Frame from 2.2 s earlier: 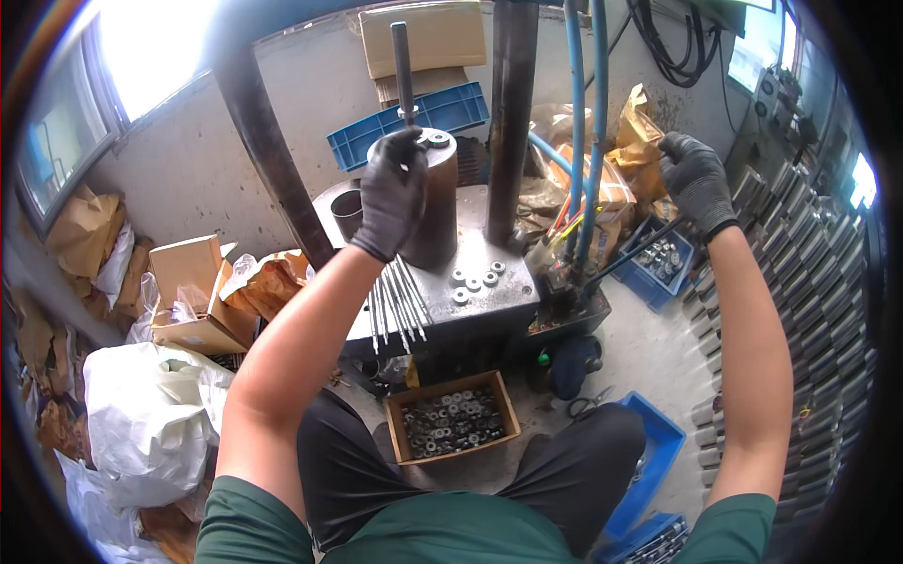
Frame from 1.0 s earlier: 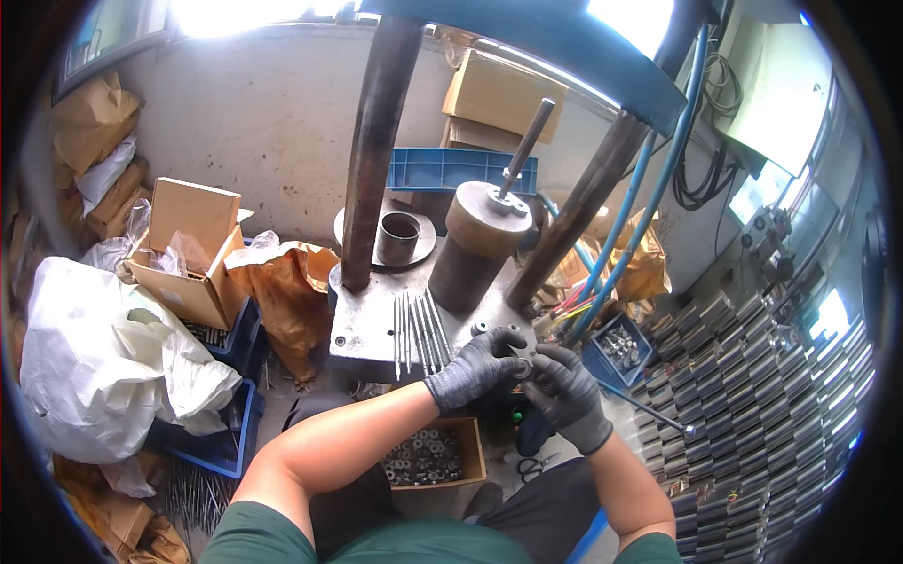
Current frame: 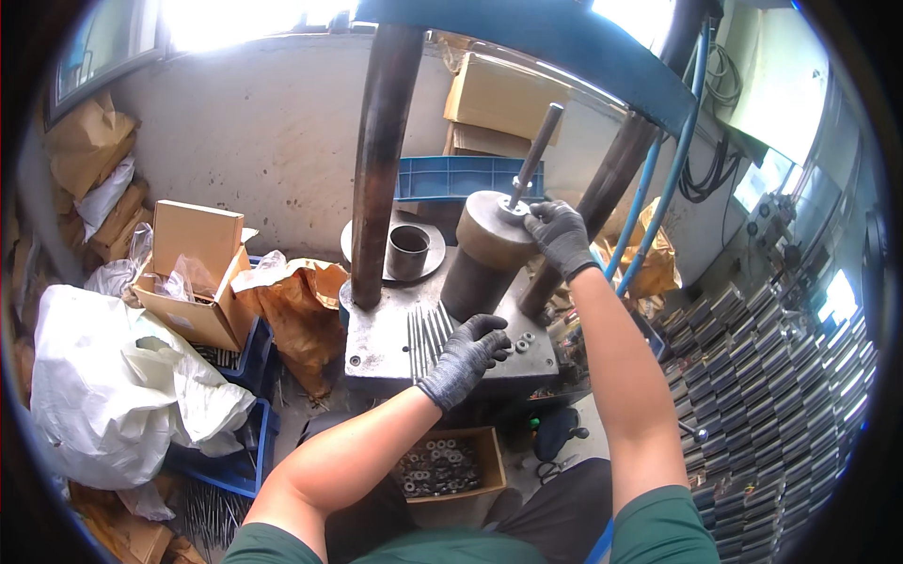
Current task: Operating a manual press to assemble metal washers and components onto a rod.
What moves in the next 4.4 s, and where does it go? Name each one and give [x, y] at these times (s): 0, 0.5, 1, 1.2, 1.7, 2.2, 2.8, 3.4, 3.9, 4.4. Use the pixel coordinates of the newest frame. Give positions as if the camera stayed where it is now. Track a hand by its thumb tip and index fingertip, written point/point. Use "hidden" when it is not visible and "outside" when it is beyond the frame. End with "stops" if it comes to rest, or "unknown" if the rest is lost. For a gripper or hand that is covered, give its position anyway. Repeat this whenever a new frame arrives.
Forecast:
blue press lever with ball knob: [683, 426] [683, 426] [683, 426] [683, 426] [683, 426] [683, 426] [653, 396] [637, 409] [638, 411] [663, 382]
dark steel sleeve tube: [538, 144] [540, 139] [528, 136] [465, 136] [470, 133] [525, 109] [543, 110] stops
steel shaft with fitted rotor: [515, 196] [513, 196] [513, 192] [513, 190] [514, 192] [522, 181] [520, 175] [524, 177] stops
left hand: [505, 332]/[505, 324] [502, 194]/[499, 181] [521, 178]/[502, 176] [508, 160]/[500, 163] [505, 155]/[499, 163] [536, 153]/[524, 157] [539, 153]/[523, 153] [544, 152]/[527, 154] stops
right hand: [527, 218]/[533, 207] [519, 216]/[521, 207] [512, 218]/[514, 206] [513, 216]/[518, 207] [515, 211]/[524, 198] [556, 291]/[559, 282] [658, 429]/[661, 411] [649, 463]/[645, 458] [646, 467]/[641, 458] [700, 361]/[699, 353]

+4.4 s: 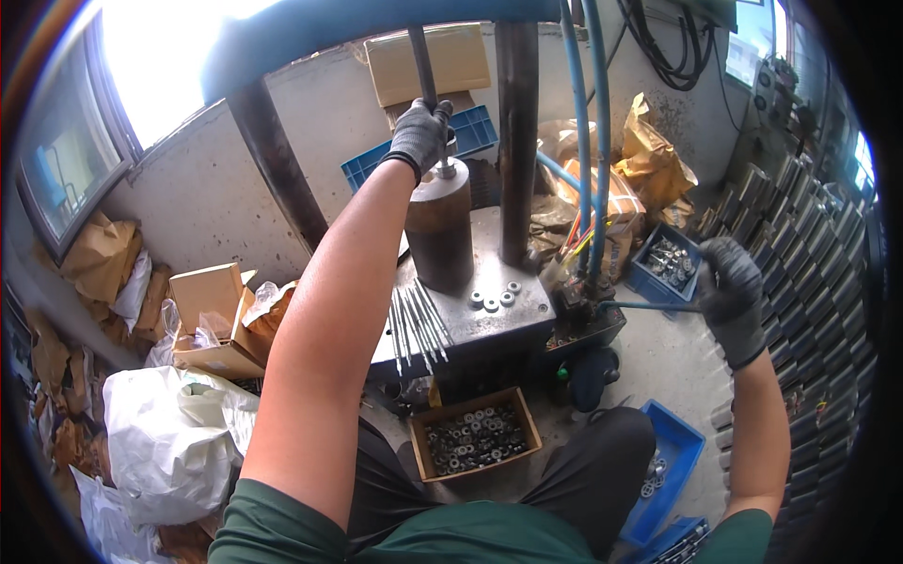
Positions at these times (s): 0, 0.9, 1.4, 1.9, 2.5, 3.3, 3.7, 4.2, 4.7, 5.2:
blue press lever with ball knob: [652, 306] [645, 349] [646, 343] [647, 346] [646, 344] [648, 270] [652, 272] [645, 319] [665, 332] [665, 332]
dark steel sleeve tube: [423, 66] [428, 64] [427, 62] [427, 64] [428, 65] [429, 67] [433, 76] [455, 290] [458, 315] [453, 318]
steel shaft with fitted rotor: [443, 137] [445, 136] [445, 136] [445, 138] [446, 139] [447, 140] [450, 144] [500, 364] [506, 375] [498, 429]
small metal bearing ring: [446, 172] [446, 172] [446, 172] [446, 172] [446, 172] [448, 172] [481, 275] [515, 394] [523, 399] [510, 454]
left hand: [449, 102]/[439, 110] [451, 103]/[440, 113] [449, 102]/[441, 114] [450, 103]/[441, 115] [452, 103]/[444, 116] [451, 104]/[439, 112] [451, 122]/[450, 118] [484, 320]/[498, 332] [489, 339]/[500, 353] [500, 384]/[508, 402]
right hand: [706, 267]/[700, 257] [671, 423]/[669, 414] [674, 413]/[669, 401] [673, 412]/[672, 404] [675, 408]/[670, 396] [683, 183]/[678, 174] [688, 193]/[687, 190] [693, 300]/[693, 291] [545, 374]/[543, 351] [512, 385]/[508, 388]

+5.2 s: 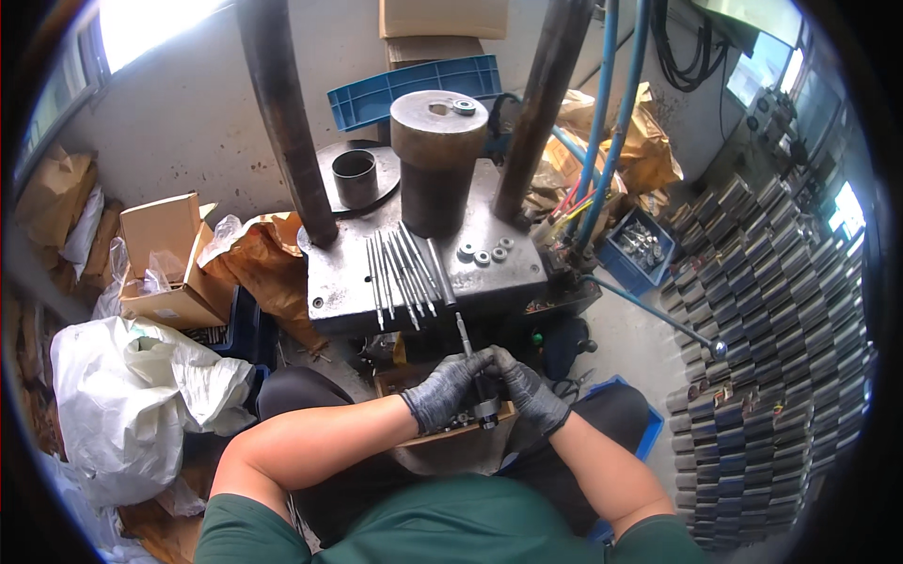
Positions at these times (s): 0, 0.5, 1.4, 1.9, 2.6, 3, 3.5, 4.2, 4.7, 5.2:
steel shaft with fitted rotor: [481, 393] [465, 345] [680, 522] [650, 562] outside [639, 563] hidden hidden hidden hidden
slim steel shaft: hidden hidden hidden hidden hidden hidden hidden [374, 280] [356, 287] [365, 294]
small metal bearing ring: [505, 243] [505, 243] [505, 243] [505, 243] [505, 243] [505, 243] [505, 243] [505, 243] [505, 243] [523, 253]
left hand: [489, 346]/[495, 365] [473, 358]/[480, 330] [458, 387]/[471, 378] [440, 394]/[439, 388] [424, 394]/[426, 391] [419, 394]/[421, 390] [460, 411]/[462, 401] [372, 267]/[354, 257] [366, 287]/[362, 272] [368, 320]/[378, 303]
right hand: [498, 347]/[487, 349] [481, 321]/[461, 341] [686, 518]/[693, 516] [666, 553]/[661, 552] outside outside [669, 542]/[674, 539] [533, 293]/[529, 281] [523, 256]/[518, 241] [520, 265]/[527, 259]

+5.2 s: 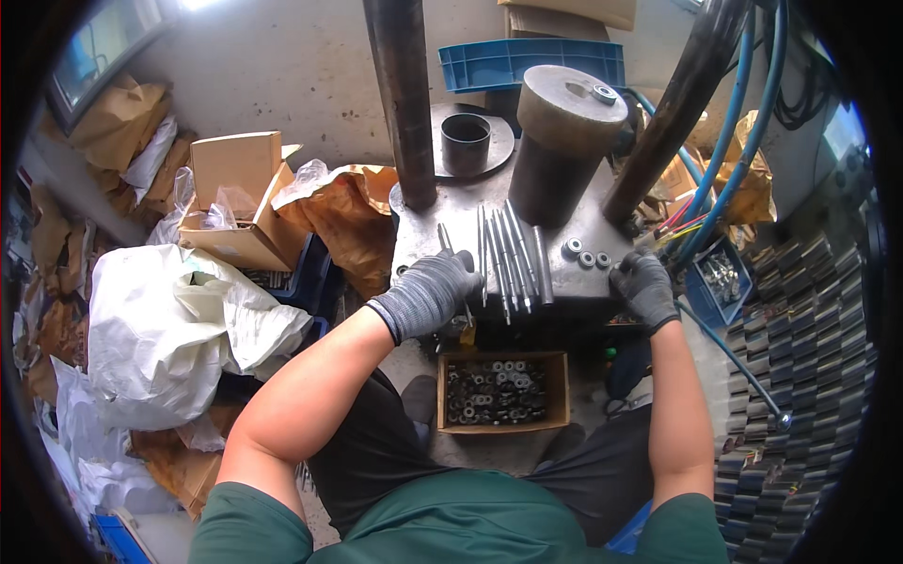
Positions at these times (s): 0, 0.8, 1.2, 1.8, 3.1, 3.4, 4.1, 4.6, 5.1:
slim steel shaft: [454, 271] [460, 223] [449, 211] [529, 209] [604, 293] [609, 299] [658, 263] [683, 440] [619, 504]
small metal bearing ring: [625, 264] [642, 258] [641, 260] [642, 260] [619, 286] [589, 306] hidden hidden hidden
left hand: [452, 299]/[468, 284] [463, 214]/[464, 203] [446, 194]/[449, 188] [528, 257]/[520, 239] [573, 322]/[560, 300] [579, 326]/[579, 301] [471, 228]/[463, 215] [458, 210]/[448, 207] [441, 206]/[431, 197]
right hand: [616, 274]/[625, 270] [636, 266]/[642, 253] [638, 268]/[643, 255] [653, 265]/[648, 255] [627, 293]/[634, 258] [598, 312]/[594, 283] [645, 261]/[639, 257] [685, 431]/[678, 432] [627, 494]/[620, 495]

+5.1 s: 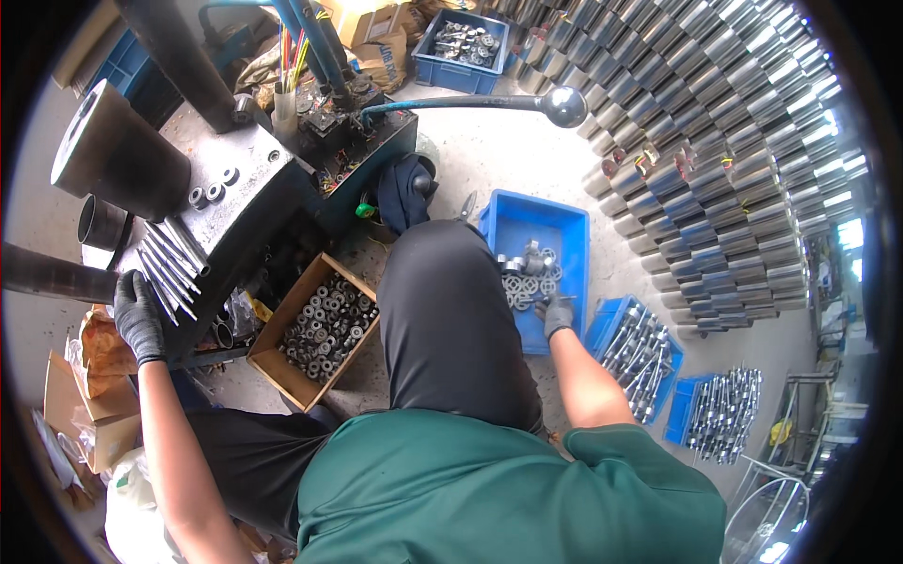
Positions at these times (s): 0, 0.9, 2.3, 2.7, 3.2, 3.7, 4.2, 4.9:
blue press lever with ball knob: [466, 102] [466, 102] [466, 102] [466, 102] [466, 102] [433, 100] [424, 101] [415, 107]
slim steel shaft: [556, 299] [536, 292] [553, 266] [580, 249] [246, 258] [297, 269] [263, 256] [68, 188]
small metal bearing ring: hidden hidden hidden hidden [260, 271] [295, 267] [244, 245] [59, 181]
cylindrical metal rotor core: hidden [522, 301] [541, 306] [548, 271] [288, 292] [344, 302] [296, 276] [80, 195]
left hand: [135, 273]/[132, 272] [135, 279]/[133, 277] [138, 277]/[134, 274] [130, 274]/[129, 267] [302, 299]/[287, 256] [334, 286]/[333, 279] [264, 247]/[273, 253] [73, 172]/[69, 164]
right hand: [552, 287]/[547, 293] [518, 299]/[527, 291] [533, 287]/[531, 292] [561, 249]/[557, 240] [292, 281]/[296, 245] [468, 74]/[454, 60] [484, 108]/[465, 91] [452, 107]/[451, 90]

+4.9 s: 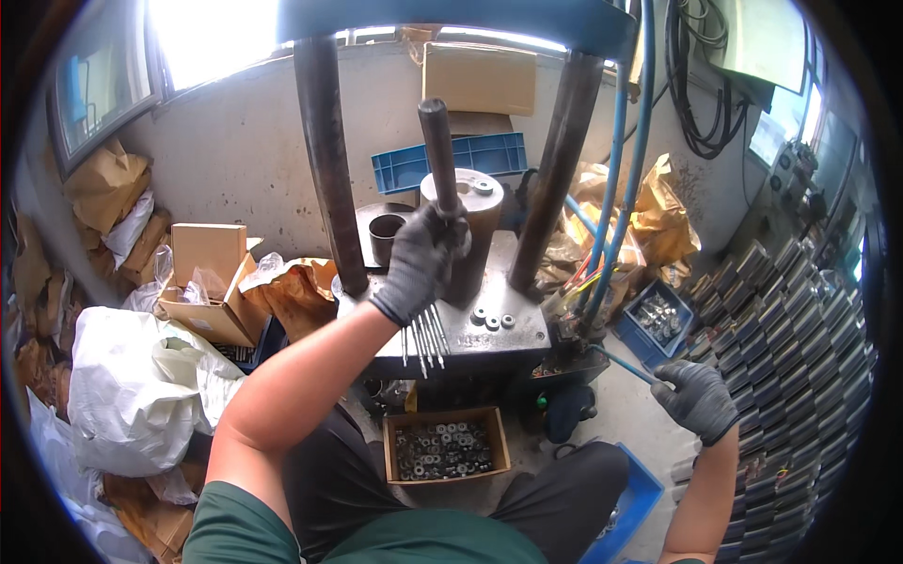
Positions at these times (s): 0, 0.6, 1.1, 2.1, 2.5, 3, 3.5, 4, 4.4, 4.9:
blue press lever with ball knob: [631, 368] [627, 367] [628, 382] [626, 389] [628, 382] [628, 380] [650, 333] [628, 392] stops
dark steel sleeve tube: [439, 152] [467, 92] [473, 91] [477, 89] [477, 91] [477, 97] stops
slim steel shaft: [451, 226] [464, 151] [466, 149] [468, 150] [467, 150] [468, 155] [468, 158] hidden hidden hidden
small metal bearing ring: [449, 211] [465, 138] [468, 137] [470, 135] [470, 137] [470, 143] stops
cylindrical metal rotor core: [456, 241] [464, 161] [466, 160] [468, 158] [468, 160] [470, 163] [464, 167] hidden hidden hidden
left hand: [465, 225]/[464, 215] [472, 157]/[465, 152] [474, 155]/[468, 152] [475, 153]/[469, 150] [477, 154]/[470, 150] [479, 155]/[470, 151] [466, 143]/[454, 140] [470, 140]/[473, 143] [469, 139]/[472, 145] [468, 144]/[471, 153]
right hand: [658, 386]/[660, 375] [657, 390]/[655, 379] [647, 430]/[647, 421] [641, 451]/[647, 452] [653, 437]/[650, 429] [664, 422]/[662, 411] [714, 270]/[710, 259] [642, 462]/[642, 457] [651, 447]/[647, 439] [650, 456]/[645, 445]

